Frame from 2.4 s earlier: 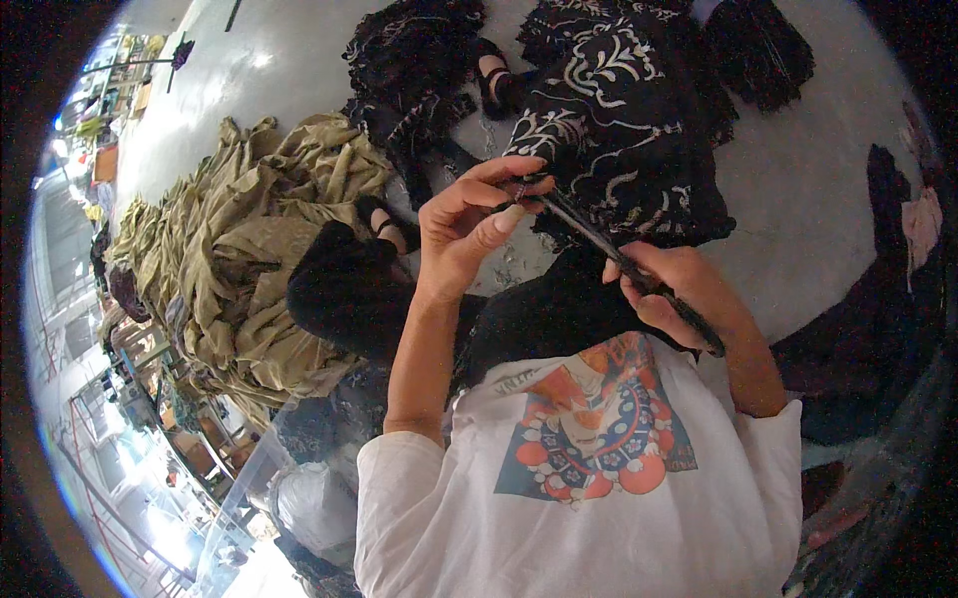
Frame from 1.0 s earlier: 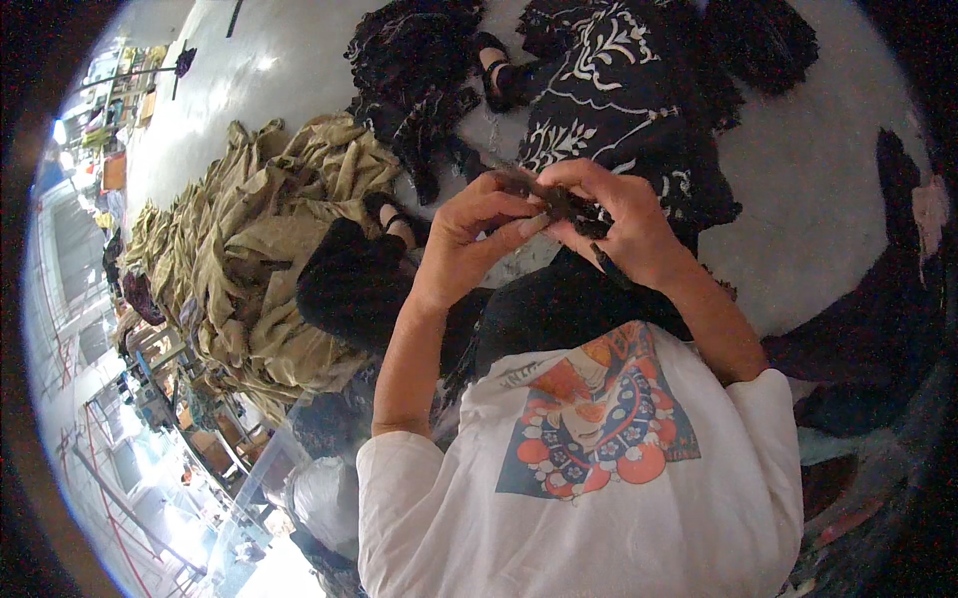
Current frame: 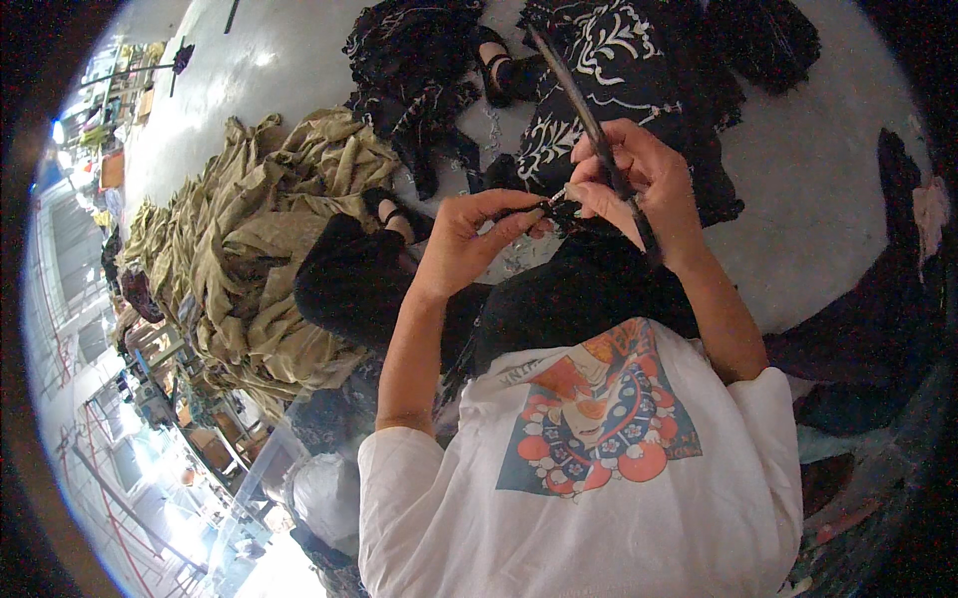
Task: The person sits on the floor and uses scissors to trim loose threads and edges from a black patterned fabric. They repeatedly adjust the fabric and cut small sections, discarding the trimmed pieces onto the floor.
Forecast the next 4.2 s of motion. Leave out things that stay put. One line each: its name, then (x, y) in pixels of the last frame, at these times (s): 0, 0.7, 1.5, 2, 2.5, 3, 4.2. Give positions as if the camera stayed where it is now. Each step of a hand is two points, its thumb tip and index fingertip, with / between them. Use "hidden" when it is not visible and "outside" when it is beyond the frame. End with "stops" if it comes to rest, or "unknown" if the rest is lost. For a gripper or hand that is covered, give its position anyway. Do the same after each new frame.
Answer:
black-handled scissors: (602, 149) (542, 230) (550, 237) (528, 215) (581, 156) (603, 113) (904, 190)
black fabric with white embroidery: (621, 97) (620, 110) (623, 109) (620, 111) (631, 111) (626, 69) (615, 86)
left hand: (527, 218)/(539, 207) (446, 178)/(453, 170) (455, 187)/(463, 179) (471, 193)/(477, 188) (447, 171)/(458, 161) (495, 175)/(504, 129) (406, 222)/(402, 203)
right hand: (578, 190)/(578, 148) (530, 257)/(526, 230) (529, 268)/(526, 218) (520, 262)/(537, 206) (540, 209)/(546, 157) (552, 164)/(577, 106) (883, 174)/(889, 165)

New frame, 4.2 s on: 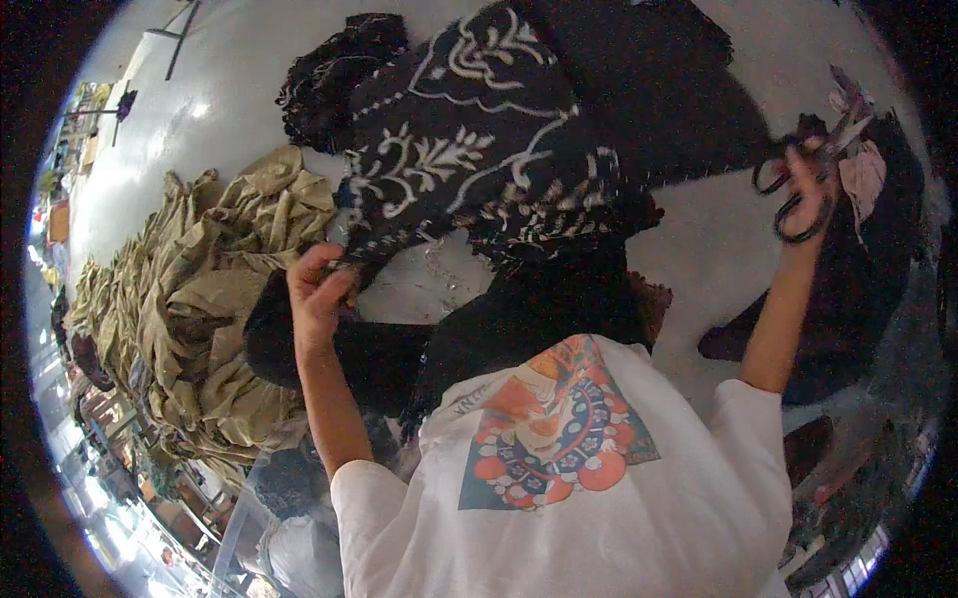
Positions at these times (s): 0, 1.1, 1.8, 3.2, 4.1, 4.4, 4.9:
black-handled scissors: (819, 160) (463, 226) (462, 185) (440, 172) (524, 144) (526, 234) (500, 253)
black fabric with white embroidery: (531, 120) (522, 142) (536, 127) (546, 132) (554, 163) (533, 143) (534, 150)
left hand: (346, 270)/(340, 252) (401, 264)/(402, 270) (426, 260)/(425, 236) (421, 207)/(424, 188) (416, 210)/(418, 203) (397, 207)/(402, 202) (386, 203)/(392, 202)
right hand: (796, 151)/(801, 142) (443, 256)/(421, 213) (462, 221)/(449, 197) (440, 208)/(433, 156) (485, 154)/(490, 105) (535, 262)/(511, 255) (514, 257)/(502, 282)

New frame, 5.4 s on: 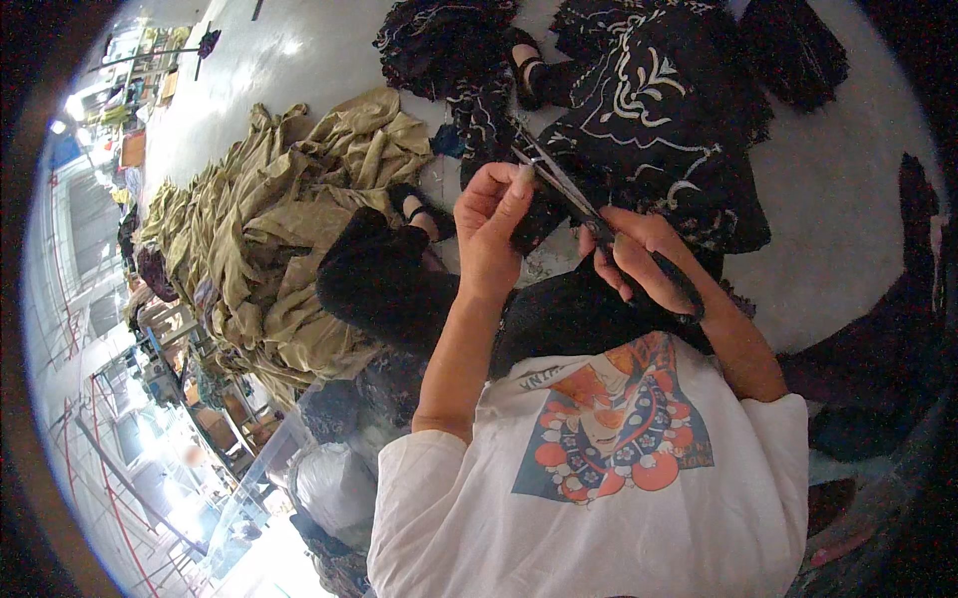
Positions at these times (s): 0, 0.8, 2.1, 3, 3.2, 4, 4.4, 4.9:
black-handled scissors: (597, 226) (603, 189) (610, 250) (584, 233) (578, 227) (563, 227) (554, 218) (561, 212)
left hand: (523, 179)/(525, 179) (544, 200)/(544, 200) (468, 176)/(474, 176) (457, 173)/(461, 177) (474, 179)/(479, 184) (462, 183)/(471, 190) (467, 183)/(478, 185) (457, 186)/(469, 194)
right hand: (607, 238)/(589, 251) (604, 190)/(594, 218) (600, 296)/(623, 258) (565, 271)/(597, 233) (557, 268)/(583, 227) (538, 262)/(551, 227) (556, 244)/(538, 229) (558, 227)/(553, 235)

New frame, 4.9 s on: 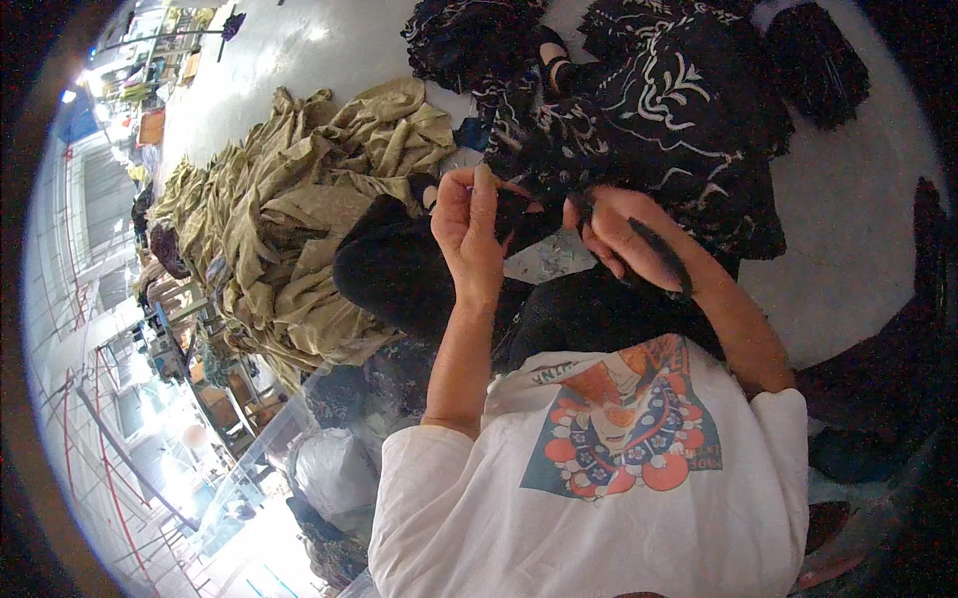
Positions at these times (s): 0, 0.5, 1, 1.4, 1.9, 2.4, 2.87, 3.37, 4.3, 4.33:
black-handled scissors: (587, 208) (581, 242) (565, 222) (572, 181) (587, 190) (574, 207) (612, 181) (601, 183) (584, 234) (585, 232)
black fabric with white embroidery: (671, 135) (671, 134) (668, 136) (684, 133) (684, 137) (682, 136) (689, 130) (691, 140) stops
left hand: (486, 175)/(496, 184) (471, 172)/(478, 184) (475, 187)/(482, 194) (522, 210)/(523, 221) (541, 215)/(535, 215) (557, 232)/(552, 212) (572, 242)/(569, 207) (515, 226)/(522, 219) (517, 208)/(526, 204) (515, 208)/(524, 204)
right hand: (584, 221)/(577, 230) (565, 286)/(579, 243) (547, 253)/(558, 218) (553, 223)/(545, 167) (561, 228)/(565, 184) (567, 236)/(559, 190) (599, 209)/(599, 169) (588, 221)/(595, 174) (564, 275)/(591, 230) (566, 269)/(591, 223)

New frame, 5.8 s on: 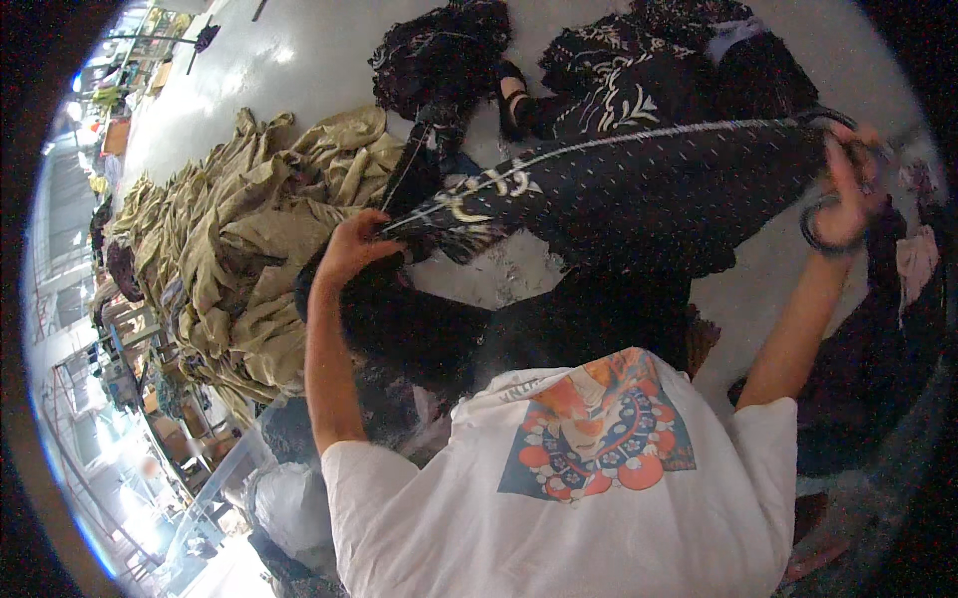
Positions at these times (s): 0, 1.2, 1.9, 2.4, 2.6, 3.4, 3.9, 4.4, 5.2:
black-handled scissors: (846, 172) (793, 279) (592, 220) (585, 269) (612, 255) (694, 309) (565, 234) (575, 237) (647, 180)
black fabric with white embroidery: (629, 187) (632, 173) (612, 153) (612, 155) (605, 154) (615, 186) (626, 158) (636, 157) (622, 150)
left hand: (398, 245)/(392, 224) (480, 254)/(470, 255) (487, 157)/(479, 163) (491, 184)/(479, 189) (489, 202)/(479, 207) (506, 275)/(509, 261) (547, 256)/(552, 248) (565, 248)/(569, 242) (578, 254)/(579, 247)
right hand: (837, 152)/(849, 129) (790, 267)/(793, 264) (615, 228)/(606, 213) (609, 278)/(589, 266) (641, 248)/(629, 232) (660, 313)/(682, 274) (573, 255)/(569, 216) (592, 252)/(589, 211) (608, 207)/(623, 179)

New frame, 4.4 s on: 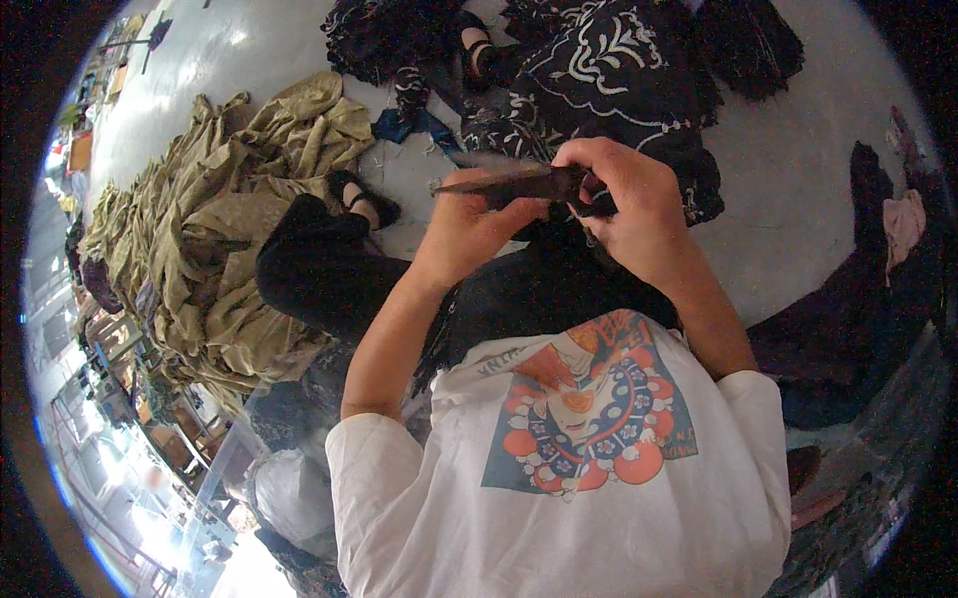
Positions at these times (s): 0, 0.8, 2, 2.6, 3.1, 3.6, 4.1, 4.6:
black-handled scissors: (551, 184) (631, 118) (627, 217) (642, 222) (637, 219) (593, 224) (570, 212) (576, 203)
left hand: (539, 198)/(544, 191) (556, 204)/(556, 195) (545, 184)/(553, 185) (526, 149)/(530, 135) (525, 168)/(523, 116) (478, 160)/(497, 107) (486, 157)/(479, 95) (481, 165)/(482, 105)
right hand: (571, 200)/(566, 153) (587, 149)/(603, 117) (610, 261)/(629, 224) (667, 251)/(633, 242) (672, 236)/(638, 250) (594, 227)/(596, 253) (567, 227)/(574, 227) (576, 217)/(580, 210)

